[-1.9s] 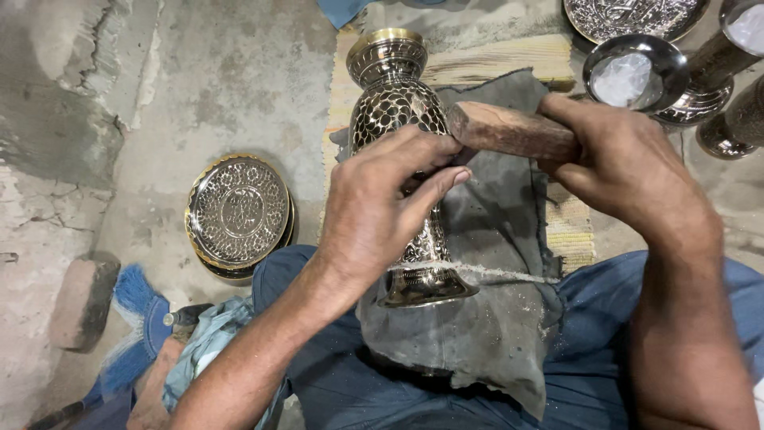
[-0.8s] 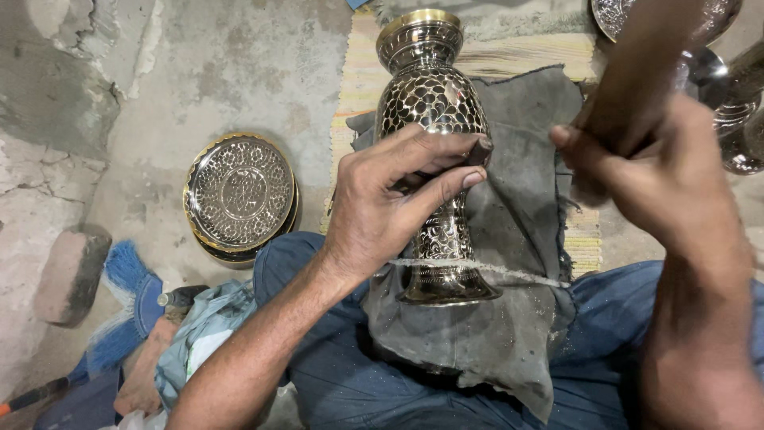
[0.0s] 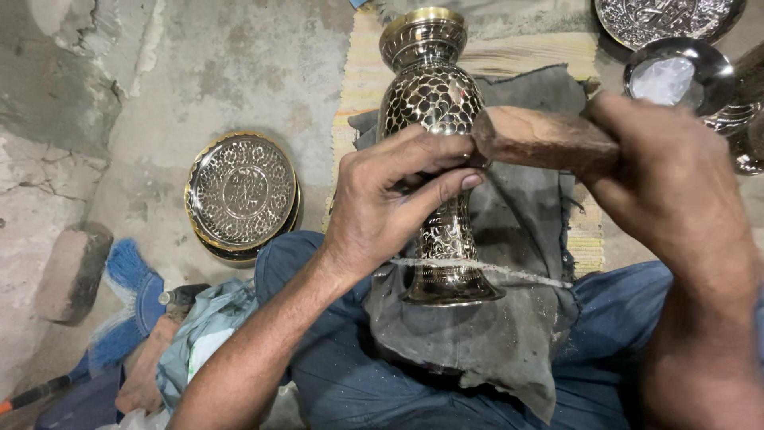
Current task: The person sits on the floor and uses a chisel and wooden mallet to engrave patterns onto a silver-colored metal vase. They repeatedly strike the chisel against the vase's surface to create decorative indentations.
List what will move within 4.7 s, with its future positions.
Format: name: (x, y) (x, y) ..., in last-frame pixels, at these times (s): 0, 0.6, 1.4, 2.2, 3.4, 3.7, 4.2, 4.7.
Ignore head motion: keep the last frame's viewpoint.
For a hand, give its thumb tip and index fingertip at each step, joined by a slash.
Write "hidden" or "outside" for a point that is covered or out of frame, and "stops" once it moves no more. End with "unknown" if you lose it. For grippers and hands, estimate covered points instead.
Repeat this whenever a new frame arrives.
engraved silver metal vase: (436, 152) (436, 152) (436, 152) (437, 161) (454, 156) stops
wooden block mallet: (567, 141) (619, 99) (604, 111) (514, 114) (597, 118) (595, 128) (615, 150) (633, 129)
small metal chisel: (474, 161) (474, 157) (489, 157) (374, 88) (495, 160) (499, 166) (504, 162) (505, 162)
left hand: (474, 184)/(473, 149) (473, 184)/(476, 139) (486, 186)/(492, 142) (375, 97)/(390, 84) (494, 185)/(495, 146) (498, 191)/(503, 159) (501, 191)/(505, 152) (503, 190)/(509, 153)
right hand: (573, 159)/(593, 138) (567, 165)/(585, 139) (565, 155)/(578, 142) (478, 150)/(483, 106) (551, 167)/(593, 92) (573, 172)/(594, 100) (603, 150)/(631, 139) (570, 154)/(585, 147)

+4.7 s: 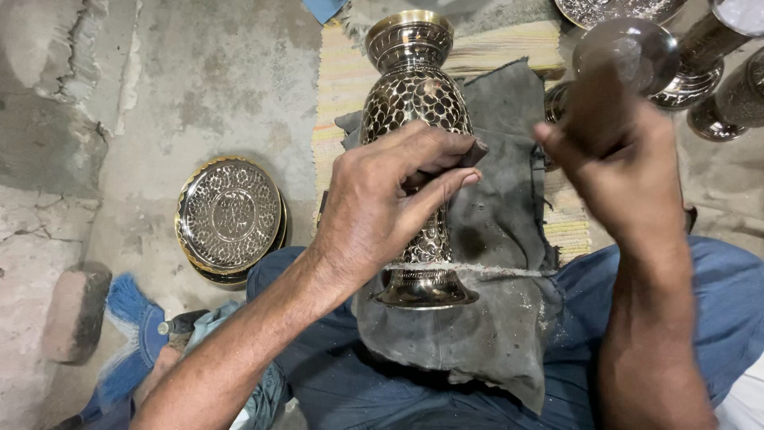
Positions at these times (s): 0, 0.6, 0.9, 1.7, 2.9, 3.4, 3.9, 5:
wooden block mallet: (594, 110) (543, 142) (551, 136) (530, 148) (567, 123) (530, 78) (560, 109) (520, 136)
small metal chisel: (469, 156) (465, 161) (467, 158) (460, 160) (448, 155) (443, 156) (448, 161) (441, 170)
left hand: (471, 184)/(472, 147) (467, 186)/(469, 150) (466, 186)/(468, 146) (462, 184)/(465, 147) (448, 180)/(446, 145) (442, 181)/(437, 151) (444, 188)/(440, 153) (444, 189)/(441, 161)
right hand: (539, 141)/(552, 133) (530, 155)/(547, 145) (530, 152)/(551, 141) (523, 158)/(544, 146) (538, 130)/(562, 112) (549, 93)/(553, 45) (528, 139)/(537, 108) (518, 147)/(534, 110)

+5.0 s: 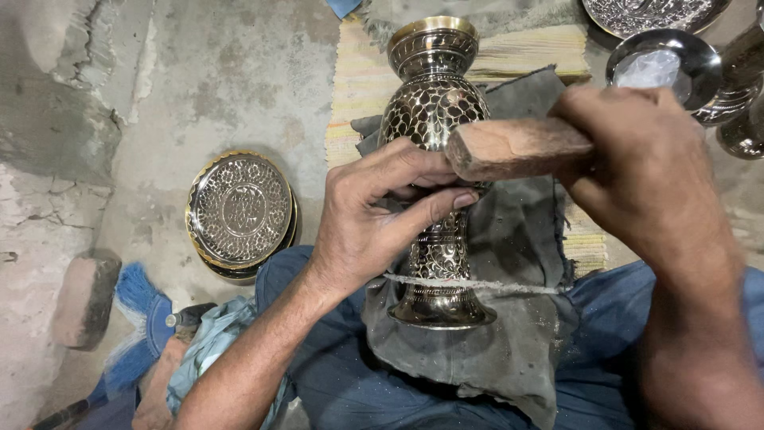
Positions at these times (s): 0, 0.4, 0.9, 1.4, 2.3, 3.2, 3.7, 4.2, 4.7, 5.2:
wooden block mallet: (543, 148) (553, 133) (545, 153) (558, 130) (566, 120) (635, 87) (596, 117) (587, 108) (566, 135) (580, 148)
small metal chisel: (461, 182) (465, 176) (460, 183) (472, 169) (498, 184) (480, 176) (493, 174) (455, 173) stops
left hand: (463, 201)/(462, 173) (462, 203)/(465, 165) (460, 201)/(459, 166) (464, 197)/(467, 162) (486, 218)/(494, 179) (472, 208)/(475, 170) (486, 207)/(491, 166) (453, 193)/(451, 160) (445, 198)/(442, 166) (451, 196)/(449, 160)
right hand: (541, 158)/(561, 121) (546, 155)/(562, 140) (552, 160)/(557, 131) (552, 140)/(578, 127) (509, 138)/(536, 138) (557, 130)/(580, 106) (539, 163)/(561, 140) (543, 146)/(575, 82) (576, 159)/(574, 95) (589, 160)/(608, 128)

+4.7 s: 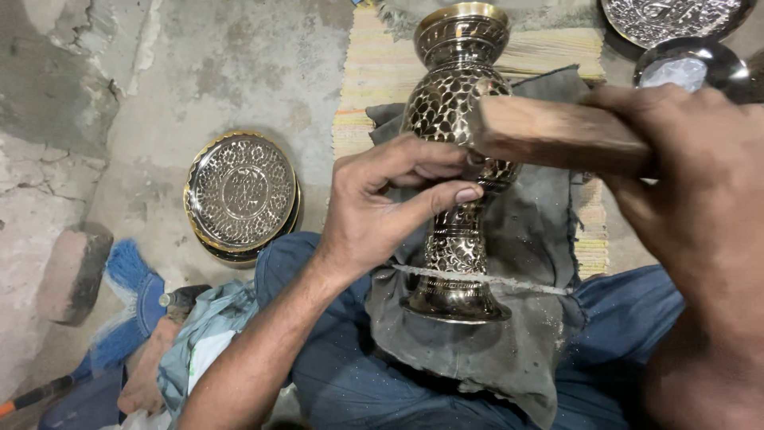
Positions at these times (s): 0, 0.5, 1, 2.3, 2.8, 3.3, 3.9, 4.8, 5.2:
wooden block mallet: (585, 137) (595, 152) (598, 150) (576, 151) (648, 124) (579, 155) (555, 132) (570, 144) (632, 131)
small metal chisel: (472, 168) (473, 166) (472, 168) (466, 172) (475, 168) (475, 177) (357, 49) (493, 165) (496, 166)
left hand: (460, 193)/(459, 160) (466, 192)/(467, 154) (464, 191)/(468, 154) (460, 194)/(462, 161) (465, 195)/(468, 155) (465, 203)/(465, 172) (340, 50)/(346, 23) (489, 187)/(489, 152) (491, 189)/(490, 153)
right hand: (592, 163)/(598, 98) (604, 165)/(626, 134) (599, 168)/(622, 144) (588, 152)/(612, 135) (596, 146)/(614, 136) (578, 163)/(604, 137) (522, 180)/(530, 127) (568, 187)/(577, 126) (599, 153)/(627, 130)

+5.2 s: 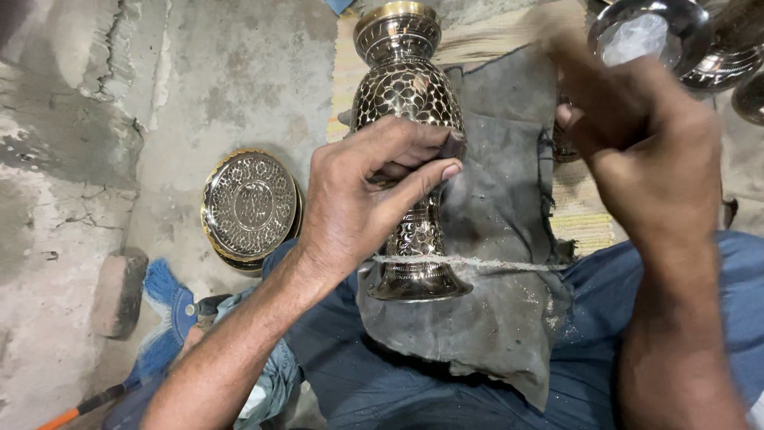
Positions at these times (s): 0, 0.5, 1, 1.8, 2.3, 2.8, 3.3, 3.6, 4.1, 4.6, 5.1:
wooden block mallet: (597, 96) (542, 131) (557, 115) (534, 142) (541, 144) (545, 143) (546, 142) (559, 132) (539, 80) (586, 60) (587, 58)
small metal chisel: (451, 148) (451, 149) (451, 149) (446, 153) (447, 151) (460, 152) (462, 150) (432, 149) stops
left hand: (449, 171)/(444, 136) (448, 171)/(443, 141) (448, 171)/(447, 135) (447, 175)/(447, 134) (447, 175)/(445, 138) (463, 178)/(461, 138) (465, 175)/(461, 137) (435, 175)/(431, 137) stops
right hand: (569, 123)/(591, 96) (539, 150)/(554, 126) (547, 150)/(567, 118) (540, 156)/(557, 129) (553, 166)/(563, 140) (547, 165)/(551, 150) (545, 169)/(557, 142) (554, 156)/(568, 122) (563, 96)/(561, 54) (515, 132)/(537, 117) (532, 130)/(554, 110)

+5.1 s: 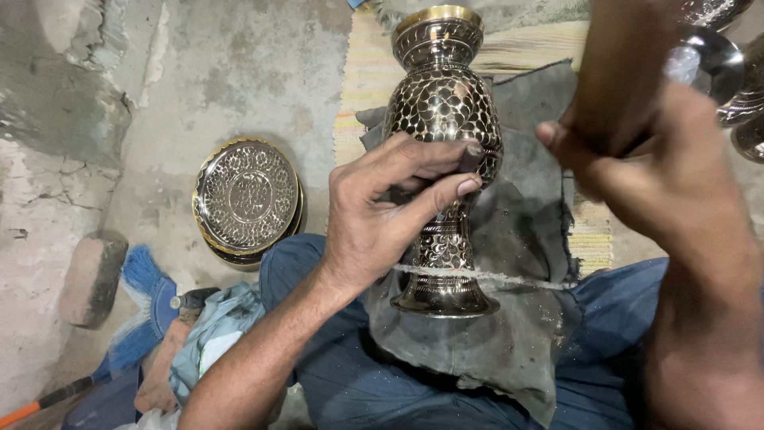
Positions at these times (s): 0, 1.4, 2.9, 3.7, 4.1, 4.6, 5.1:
wooden block mallet: (621, 84) (561, 129) (656, 85) (634, 86) (566, 131) (580, 114) (609, 101)
small metal chisel: (468, 160) (464, 164) (448, 163) (449, 164) (449, 166) (450, 166) (444, 164)
left hand: (465, 187)/(463, 151) (460, 190)/(460, 150) (446, 190)/(439, 147) (446, 190)/(439, 150) (446, 191)/(441, 150) (446, 189)/(443, 149) (445, 186)/(436, 151)
right hand: (556, 148)/(581, 131) (552, 159)/(572, 121) (597, 95)/(619, 68) (558, 145)/(582, 116) (557, 153)/(583, 127) (556, 149)/(579, 108) (553, 121)/(596, 96)

